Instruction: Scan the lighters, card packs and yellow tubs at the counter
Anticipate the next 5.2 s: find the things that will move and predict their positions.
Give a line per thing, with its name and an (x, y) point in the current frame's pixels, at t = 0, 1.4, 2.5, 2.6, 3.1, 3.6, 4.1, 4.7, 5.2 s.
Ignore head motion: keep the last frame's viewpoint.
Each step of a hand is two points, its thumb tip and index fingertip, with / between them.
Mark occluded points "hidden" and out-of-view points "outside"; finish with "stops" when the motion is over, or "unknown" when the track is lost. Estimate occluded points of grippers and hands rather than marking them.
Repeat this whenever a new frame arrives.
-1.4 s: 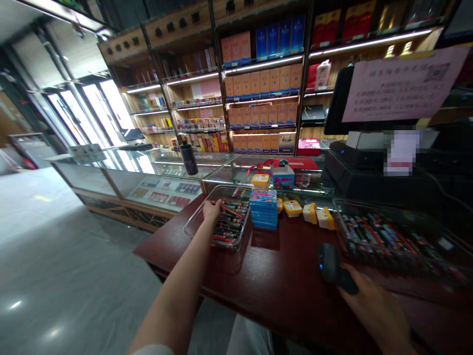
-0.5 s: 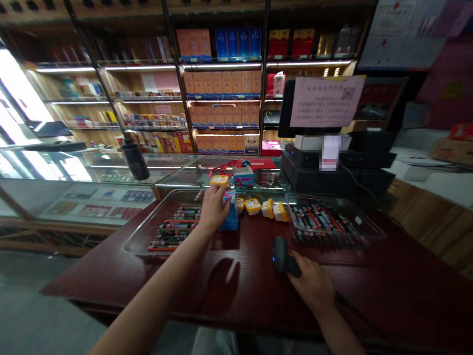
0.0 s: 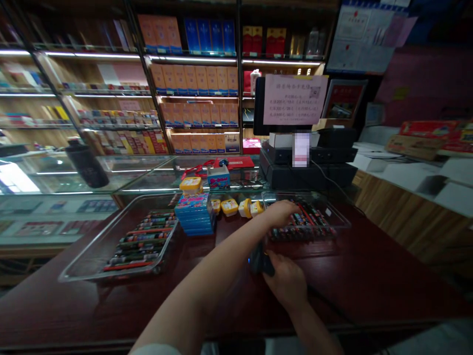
black and pink pen-like stick: hidden (237, 231) (234, 233) (234, 232) (225, 234) (117, 227) (157, 229) (158, 219) hidden
left hand: (291, 218)/(302, 216) (231, 240)/(225, 237) (229, 242)/(223, 237) (228, 242)/(223, 236) (214, 238)/(210, 230) (102, 221)/(91, 221) (135, 226)/(136, 225) (143, 220)/(140, 211) (232, 210)/(239, 201)

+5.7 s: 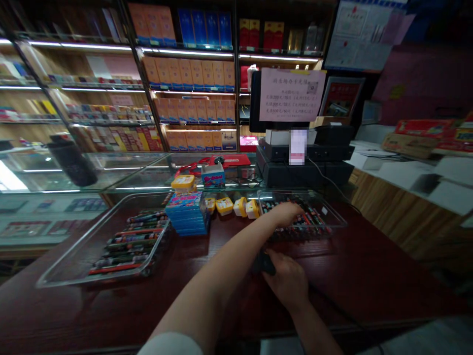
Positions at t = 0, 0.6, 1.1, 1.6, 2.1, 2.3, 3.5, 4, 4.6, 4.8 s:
black handheld barcode scanner: (264, 263) (262, 262) (259, 260) (253, 266) (241, 275) (242, 275) (259, 263) stops
black and red pen-like stick with white label: hidden hidden (232, 226) (227, 237) (226, 238) (226, 238) (143, 224) hidden hidden hidden
left hand: (297, 219)/(306, 217) (297, 204)/(301, 203) (227, 233)/(222, 229) (221, 246)/(216, 241) (221, 247)/(217, 242) (220, 247)/(215, 242) (125, 220)/(122, 223) (153, 230)/(159, 219) (151, 224)/(160, 212) (151, 213)/(162, 200)
right hand: (269, 267)/(267, 251) (269, 267)/(268, 252) (268, 270)/(267, 255) (249, 286)/(255, 274) (233, 295)/(242, 294) (235, 295)/(243, 289) (265, 273)/(266, 260) stops

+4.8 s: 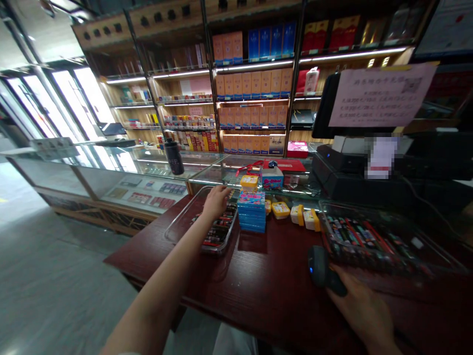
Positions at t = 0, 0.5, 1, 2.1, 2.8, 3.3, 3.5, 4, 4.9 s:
orange-red pen-like stick: hidden hidden hidden hidden (302, 222) (298, 230) (298, 228) (295, 228) (251, 210)
left hand: (226, 199)/(233, 190) (313, 219)/(323, 214) (342, 237)/(356, 243) (356, 227)/(358, 227) (293, 226)/(287, 222) (281, 225)/(282, 232) (280, 225)/(280, 232) (278, 224)/(277, 231) (228, 201)/(231, 206)

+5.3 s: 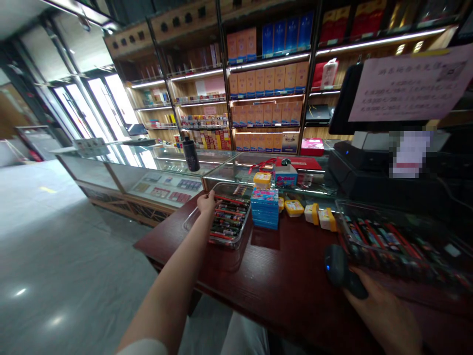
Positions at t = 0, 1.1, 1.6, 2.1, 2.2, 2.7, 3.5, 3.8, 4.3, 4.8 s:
black handheld barcode scanner: (340, 269) (336, 268) (336, 265) (336, 265) (337, 265) (336, 266) (352, 262) (347, 263) (342, 263) (342, 265)
dark pen-like stick with white label: hidden hidden hidden hidden hidden (325, 212) (306, 230) (301, 227) (299, 227) (279, 212)
left hand: (215, 192)/(215, 197) (286, 197)/(290, 193) (358, 231)/(370, 236) (362, 232)/(370, 237) (365, 226)/(374, 231) (324, 216)/(318, 208) (294, 236)/(294, 234) (290, 233)/(290, 234) (290, 233)/(291, 231) (270, 217)/(264, 209)
right hand: (348, 282)/(349, 272) (345, 282)/(346, 266) (347, 278)/(346, 265) (348, 278)/(346, 264) (349, 278)/(346, 264) (349, 279)/(347, 265) (346, 277)/(351, 272) (341, 274)/(340, 278) (345, 279)/(349, 269) (351, 278)/(352, 268)

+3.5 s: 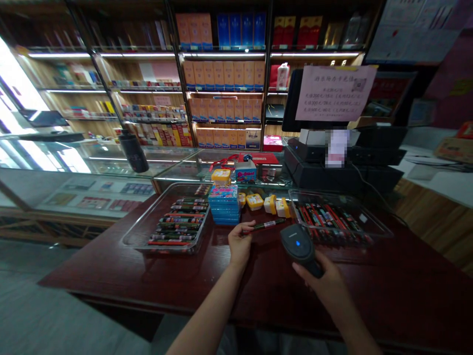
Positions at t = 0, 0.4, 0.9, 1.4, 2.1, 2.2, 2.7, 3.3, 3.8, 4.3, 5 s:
black handheld barcode scanner: (299, 248) (295, 250) stops
dark pen-like stick with white label: (265, 225) (259, 223) (258, 223) (236, 212) (187, 213) (188, 215) hidden hidden hidden hidden hidden
red and black pen-like stick: hidden hidden hidden hidden hidden hidden hidden hidden hidden (323, 204) (263, 224)
left hand: (253, 233)/(253, 231) (249, 230)/(249, 231) (250, 231)/(250, 229) (225, 218)/(219, 211) (171, 203)/(171, 201) (173, 205)/(172, 203) (194, 211)/(194, 205) (296, 211)/(308, 210) (304, 223)/(310, 224) (318, 209)/(328, 208) (262, 231)/(254, 227)
right hand: (295, 263)/(299, 256) (289, 262)/(290, 264) (295, 264)/(298, 254) (300, 261)/(302, 252) (300, 265)/(299, 255) (299, 264)/(301, 255) (299, 262)/(299, 254) (299, 258)/(300, 248) (299, 259)/(299, 246) (300, 258)/(300, 249) (297, 262)/(299, 250)

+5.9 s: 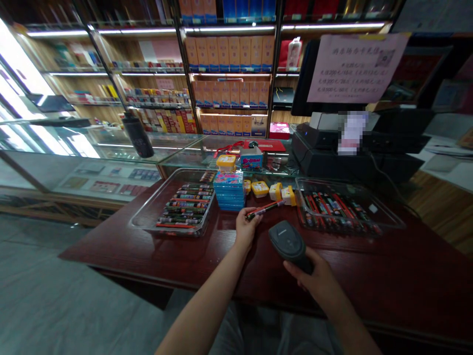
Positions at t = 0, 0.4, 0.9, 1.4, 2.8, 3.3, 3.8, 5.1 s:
black handheld barcode scanner: (290, 245) (295, 233) (293, 237) (293, 239) (291, 238) (299, 241) (291, 235) (291, 248)
red and black pen-like stick: (265, 208) (263, 209) (200, 195) (180, 210) hidden hidden hidden hidden
dark red pen-like stick: hidden hidden hidden hidden hidden (339, 203) (324, 182) (254, 214)
left hand: (262, 216)/(255, 210) (259, 214)/(253, 211) (191, 191)/(190, 191) (166, 200)/(159, 201) (325, 204)/(331, 203) (323, 209)/(328, 212) (322, 187)/(322, 181) (252, 223)/(246, 218)
right hand: (285, 260)/(288, 255) (298, 243)/(301, 235) (297, 247)/(299, 238) (296, 247)/(298, 240) (299, 246)/(300, 232) (303, 244)/(301, 232) (301, 245)/(300, 233) (289, 267)/(291, 253)

